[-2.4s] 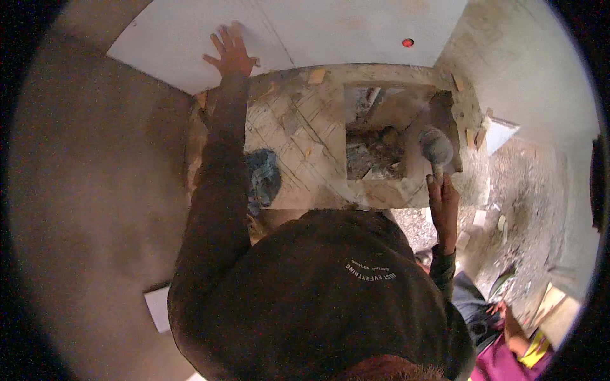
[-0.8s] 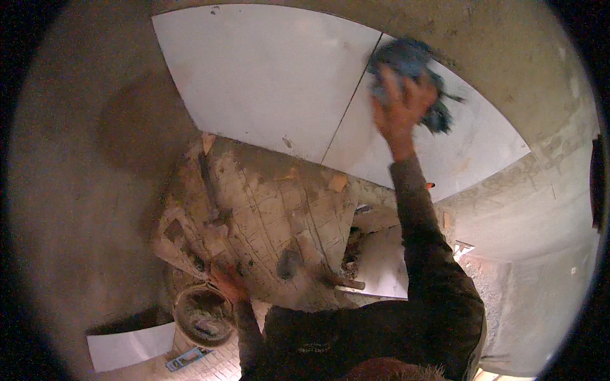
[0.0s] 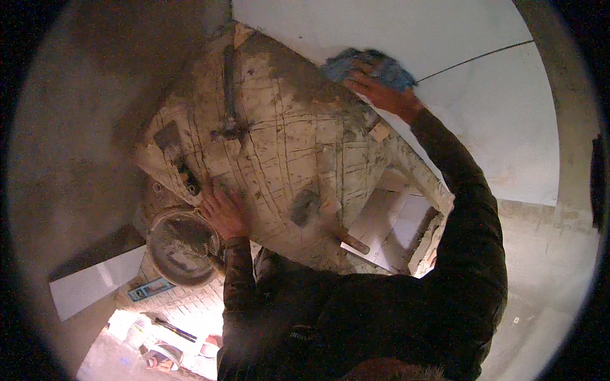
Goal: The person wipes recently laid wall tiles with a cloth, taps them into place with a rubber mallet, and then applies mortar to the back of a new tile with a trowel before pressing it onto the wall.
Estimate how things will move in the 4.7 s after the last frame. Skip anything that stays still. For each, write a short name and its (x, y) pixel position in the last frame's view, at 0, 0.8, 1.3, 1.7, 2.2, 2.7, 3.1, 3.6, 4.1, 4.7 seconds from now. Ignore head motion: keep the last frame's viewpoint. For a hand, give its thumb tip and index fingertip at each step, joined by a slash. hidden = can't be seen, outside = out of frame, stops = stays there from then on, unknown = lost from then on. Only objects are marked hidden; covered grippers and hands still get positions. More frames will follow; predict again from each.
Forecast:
blue cloth rag: (370, 69) (287, 25) (382, 95) (526, 124) (383, 117) (381, 163) (359, 145) (522, 185) (503, 50) (520, 138)
left hand: (234, 191)/(216, 178) (225, 192)/(210, 179) (222, 186)/(207, 176) (219, 180)/(204, 169) (221, 184)/(206, 172) (213, 182)/(199, 170) (208, 181)/(192, 167) (211, 178)/(194, 167) (208, 188)/(194, 178) (215, 187)/(198, 176)
right hand: (365, 79)/(350, 67) (263, 26)/(257, 17) (374, 107)/(367, 98) (463, 65)/(465, 46) (361, 120)/(356, 108) (373, 79)/(378, 59) (347, 163)/(352, 153) (532, 182)/(541, 185) outside (526, 58)/(544, 52)

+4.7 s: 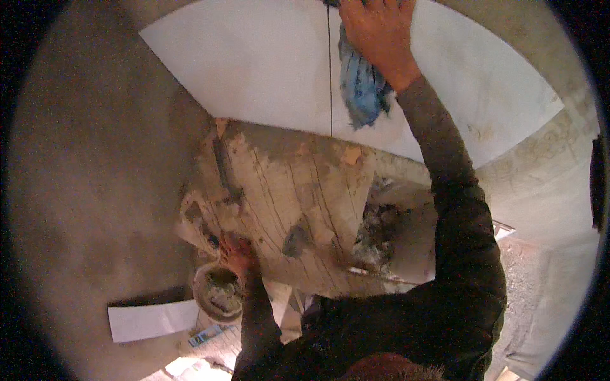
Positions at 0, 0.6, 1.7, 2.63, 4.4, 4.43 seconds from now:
blue cloth rag: (362, 71) (373, 119) (473, 103) (430, 208) (403, 217) (385, 212)
left hand: (239, 244)/(224, 238) (238, 241)/(225, 235) (231, 240)/(220, 234) (366, 26)/outside (304, 84)/(313, 84) (298, 76)/(311, 72)
right hand: outside (375, 118)/(360, 105) (447, 61)/(457, 51) (445, 192)/(435, 180) (414, 196)/(407, 184) (404, 193)/(398, 183)

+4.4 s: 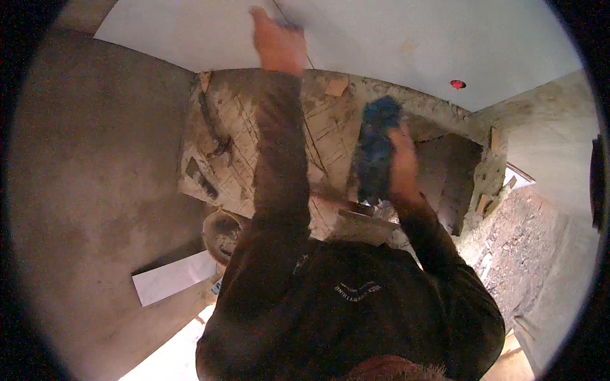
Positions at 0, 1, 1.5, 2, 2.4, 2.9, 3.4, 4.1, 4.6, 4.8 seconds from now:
rubber mallet: (326, 200) (321, 198) (387, 155) (293, 69) (277, 97) (267, 105) (247, 86) (212, 88) (166, 85) (145, 94)
blue cloth rag: (377, 150) (218, 169) stops
left hand: (255, 14)/(274, 6) (341, 46)/(306, 47) (359, 49)/(305, 49) (357, 51)/(317, 47) (354, 50)/(307, 51) (353, 52)/(313, 49) (351, 55)/(320, 47) (347, 52)/(327, 44) (261, 32)/(224, 40) (239, 36)/(229, 32)
right hand: (394, 131)/(390, 119) (370, 225)/(367, 205) (424, 179)/(423, 161) (348, 72)/(347, 54) (336, 91)/(337, 74) (325, 78)/(324, 67) (300, 73)/(296, 64) (257, 80)/(256, 68) (224, 47)/(213, 38) (197, 64)/(188, 54)

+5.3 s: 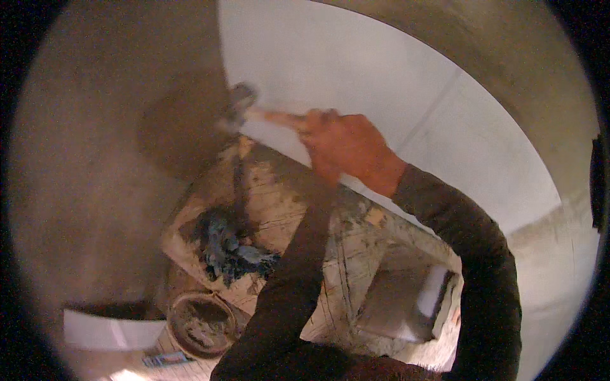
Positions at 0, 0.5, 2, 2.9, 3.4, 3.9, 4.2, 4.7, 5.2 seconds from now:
rubber mallet: (269, 116) (320, 107) (349, 188) (462, 306) (432, 312) (347, 314) (297, 277) (288, 288) (288, 288)
left hand: (341, 141)/(308, 128) (340, 141)/(302, 126) (329, 145)/(298, 135) (349, 161)/(347, 149) (385, 290)/(378, 272) (314, 291)/(307, 284) (270, 279)/(268, 269) (342, 357)/(343, 346) outside
right hand: (313, 138)/(312, 122) (367, 136)/(377, 124) (401, 210)/(414, 199) (447, 334)/(443, 334) (421, 335)/(421, 330) (354, 345)/(349, 330) (404, 333)/(405, 323) (418, 333)/(420, 327) (374, 328)/(375, 321)

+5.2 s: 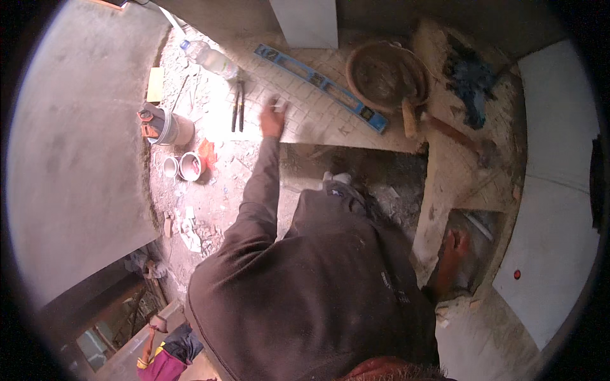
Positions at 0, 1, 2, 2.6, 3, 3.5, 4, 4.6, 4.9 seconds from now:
clear plastic water bottle: (210, 59) (234, 83) (463, 365) outside outside outside outside outside (467, 358)
left hand: (287, 104)/(276, 96) (304, 30)/(282, 17) (467, 365)/(476, 356) (463, 288)/(467, 278) (436, 232)/(439, 223) (419, 227)/(420, 220) (411, 213)/(414, 210) (389, 219)/(389, 214) (429, 290)/(436, 282)
right hand: (453, 233)/(455, 232) (409, 252)/(411, 251) (436, 335)/(463, 337) (438, 379)/outside outside unknown

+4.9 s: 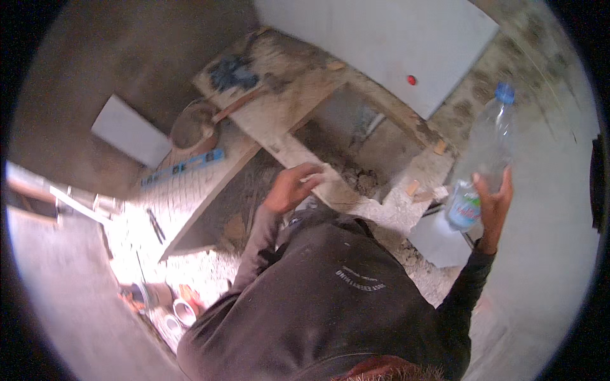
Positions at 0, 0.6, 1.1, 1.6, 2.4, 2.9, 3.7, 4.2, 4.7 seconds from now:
clear plastic water bottle: (483, 160) (259, 166) (140, 193) (132, 203) (136, 204) (136, 204) (136, 204) (136, 204) hidden
white rectangular tile: (131, 131) (131, 131) (131, 131) (131, 131) (127, 133) (176, 121) (496, 135) (494, 107) (485, 112)
left hand: (320, 181)/(321, 171) (255, 173)/(219, 148) (147, 186)/(132, 190) (135, 196)/(125, 205) (140, 204)/(125, 212) (203, 224)/(202, 216) (346, 203)/(348, 196) (422, 139)/(421, 146) (440, 131)/(440, 141)
right hand: (478, 176)/(497, 159) (269, 193)/(271, 159) (217, 167)/(217, 160) (116, 110)/(112, 107) (102, 122)/(102, 114) unknown

